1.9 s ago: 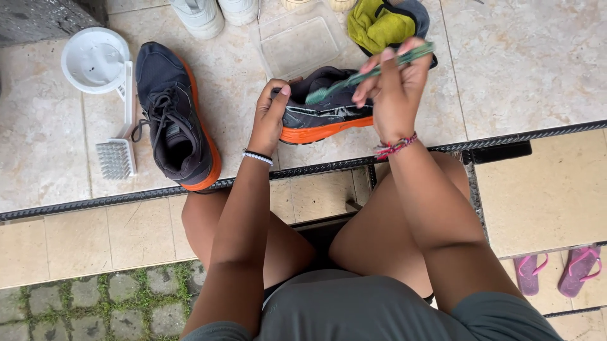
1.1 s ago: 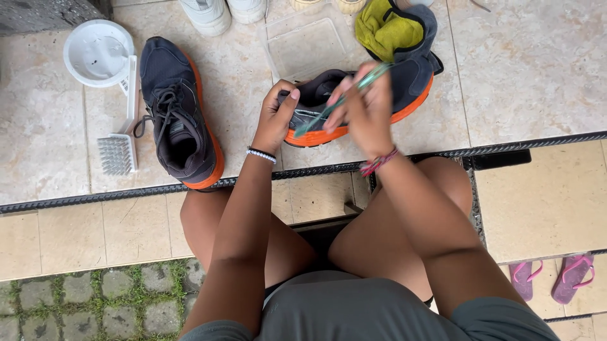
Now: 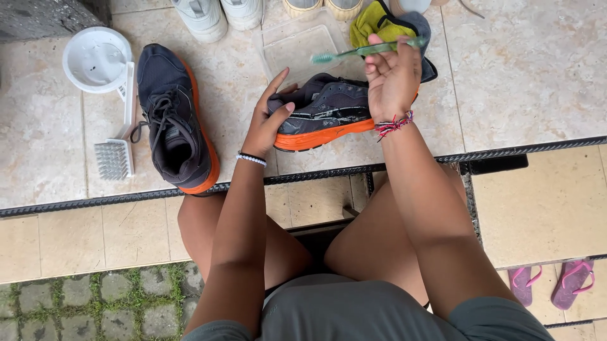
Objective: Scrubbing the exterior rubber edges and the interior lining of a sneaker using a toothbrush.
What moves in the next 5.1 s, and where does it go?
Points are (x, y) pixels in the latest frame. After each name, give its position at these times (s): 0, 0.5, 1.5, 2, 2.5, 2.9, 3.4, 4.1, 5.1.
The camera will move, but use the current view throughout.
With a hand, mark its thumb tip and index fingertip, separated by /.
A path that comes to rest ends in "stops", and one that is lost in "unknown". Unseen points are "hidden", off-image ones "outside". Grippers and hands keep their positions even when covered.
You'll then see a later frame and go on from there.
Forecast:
navy sneaker with orange sole: (343, 107) (344, 106) (345, 112) (344, 112) (341, 113) (342, 112) (339, 110) (361, 110) (356, 112)
green toothbrush: (368, 50) (344, 56) (348, 59) (349, 62) (344, 71) (353, 63) (380, 69) (311, 113) (297, 121)
left hand: (293, 104)/(289, 70) (294, 104)/(282, 67) (297, 112)/(286, 76) (297, 113)/(290, 80) (296, 112)/(289, 84) (298, 112)/(287, 77) (276, 103)/(287, 107) (283, 104)/(290, 115) (294, 117)/(294, 121)
right hand: (401, 41)/(398, 40) (360, 48)/(359, 48) (359, 53)/(361, 54) (355, 60)/(345, 64) (351, 62)/(341, 71) (359, 63)/(348, 63) (409, 56)/(410, 49) (315, 99)/(322, 96) (295, 112)/(298, 107)

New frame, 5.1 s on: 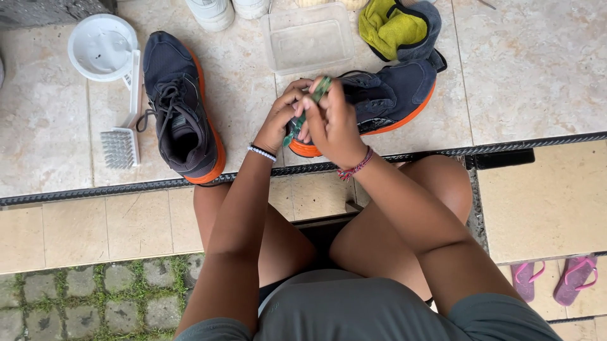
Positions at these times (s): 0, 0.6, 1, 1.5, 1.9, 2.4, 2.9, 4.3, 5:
green toothbrush: (307, 111) (320, 105) (328, 108) (370, 76) (372, 76) (367, 92) (360, 98) (376, 76) (370, 80)
left hand: (302, 109)/(301, 113) (296, 98)/(303, 108) (284, 90)/(301, 102) (289, 89)/(297, 104) (289, 90)/(296, 104) (290, 93)/(301, 102) stops
right hand: (306, 102)/(309, 96) (322, 90)/(327, 86) (335, 93)/(341, 81) (384, 54)/(392, 50) (391, 59)/(397, 54) (385, 73)/(393, 67) (373, 76)/(381, 70) (397, 54)/(403, 49) (390, 60)/(396, 54)

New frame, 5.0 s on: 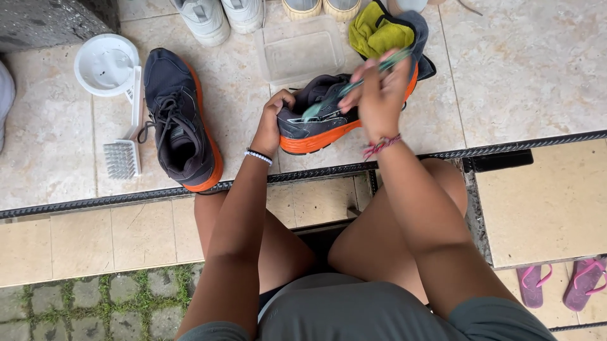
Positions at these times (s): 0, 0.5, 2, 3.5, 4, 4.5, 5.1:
navy sneaker with orange sole: (343, 108) (353, 108) (359, 109) (343, 108) stops
green toothbrush: (357, 84) (342, 95) (308, 118) (366, 80) (357, 86) (360, 89) (369, 75)
left hand: (283, 102)/(294, 109) (296, 108)/(297, 113) stops
right hand: (375, 64)/(381, 58) (343, 87)/(348, 81) (306, 104)/(313, 102) (382, 54)/(387, 57) (369, 61)/(379, 63) (375, 68)/(384, 71) (385, 56)/(394, 53)

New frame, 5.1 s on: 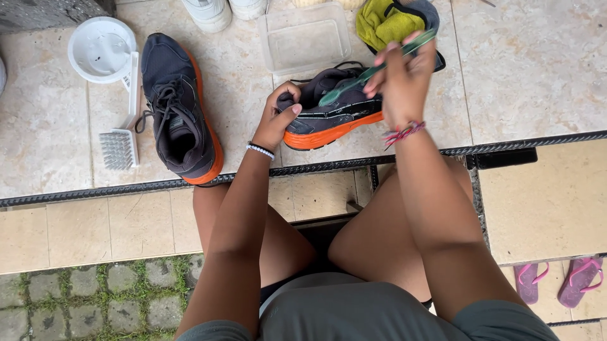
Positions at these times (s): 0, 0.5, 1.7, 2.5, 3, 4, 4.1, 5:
green toothbrush: (377, 68) (350, 93) (360, 79) (340, 101) (355, 92) (383, 65) (367, 85) (355, 106)
left hand: (301, 103)/(295, 105) (301, 103)/(294, 104) (308, 113)/(295, 106) stops
right hand: (396, 48)/(405, 45) (358, 70)/(369, 69) (366, 61)/(378, 40) (340, 86)/(346, 62) (361, 71)/(365, 57) (398, 42)/(407, 42) (377, 66)/(388, 62) (358, 82)/(368, 81)

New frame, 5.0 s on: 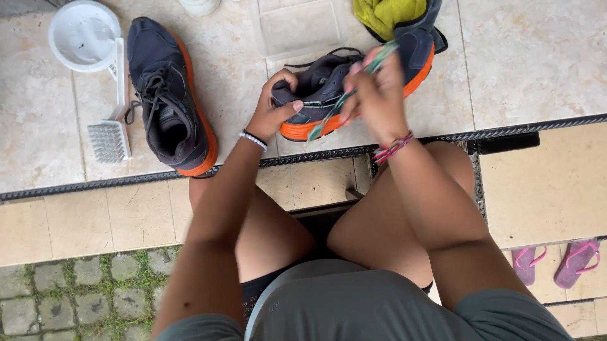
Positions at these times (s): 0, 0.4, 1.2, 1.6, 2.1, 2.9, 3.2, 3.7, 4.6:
green toothbrush: (353, 91) (376, 64) (370, 63) (362, 68) (370, 65) (384, 50) (389, 49) (353, 81) (366, 64)
right hand: (356, 65)/(367, 64) (388, 41)/(395, 43) (385, 36)/(392, 36) (375, 40)/(384, 43) (385, 38)/(395, 35) (397, 28)/(404, 22) (414, 22)/(419, 19) (365, 53)/(372, 51) (378, 33)/(389, 36)

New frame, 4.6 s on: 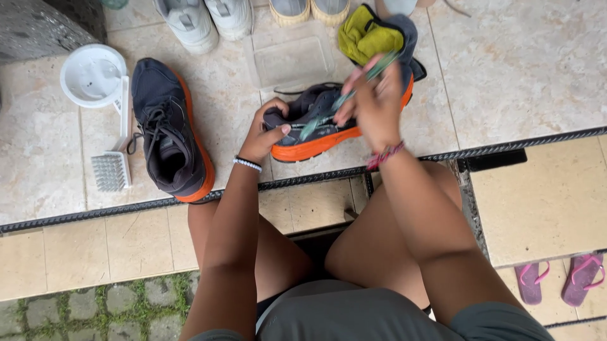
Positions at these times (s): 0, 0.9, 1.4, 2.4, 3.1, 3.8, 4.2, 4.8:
green toothbrush: (348, 96) (371, 77) (341, 106) (359, 83) (390, 88) (355, 122) (316, 123) (329, 122)
left hand: (292, 124)/(285, 120) (290, 124)/(285, 120) (289, 124)/(282, 119) (288, 122)/(285, 118) (287, 123)/(284, 111) (281, 120)/(279, 124) (291, 105)/(293, 103) (301, 121)/(293, 127)
right hand: (357, 69)/(366, 71) (390, 53)/(394, 57) (350, 82)/(360, 84) (373, 57)/(379, 62) (421, 69)/(410, 67) (365, 125)/(356, 116) (352, 146)/(335, 116) (337, 148)/(332, 109)

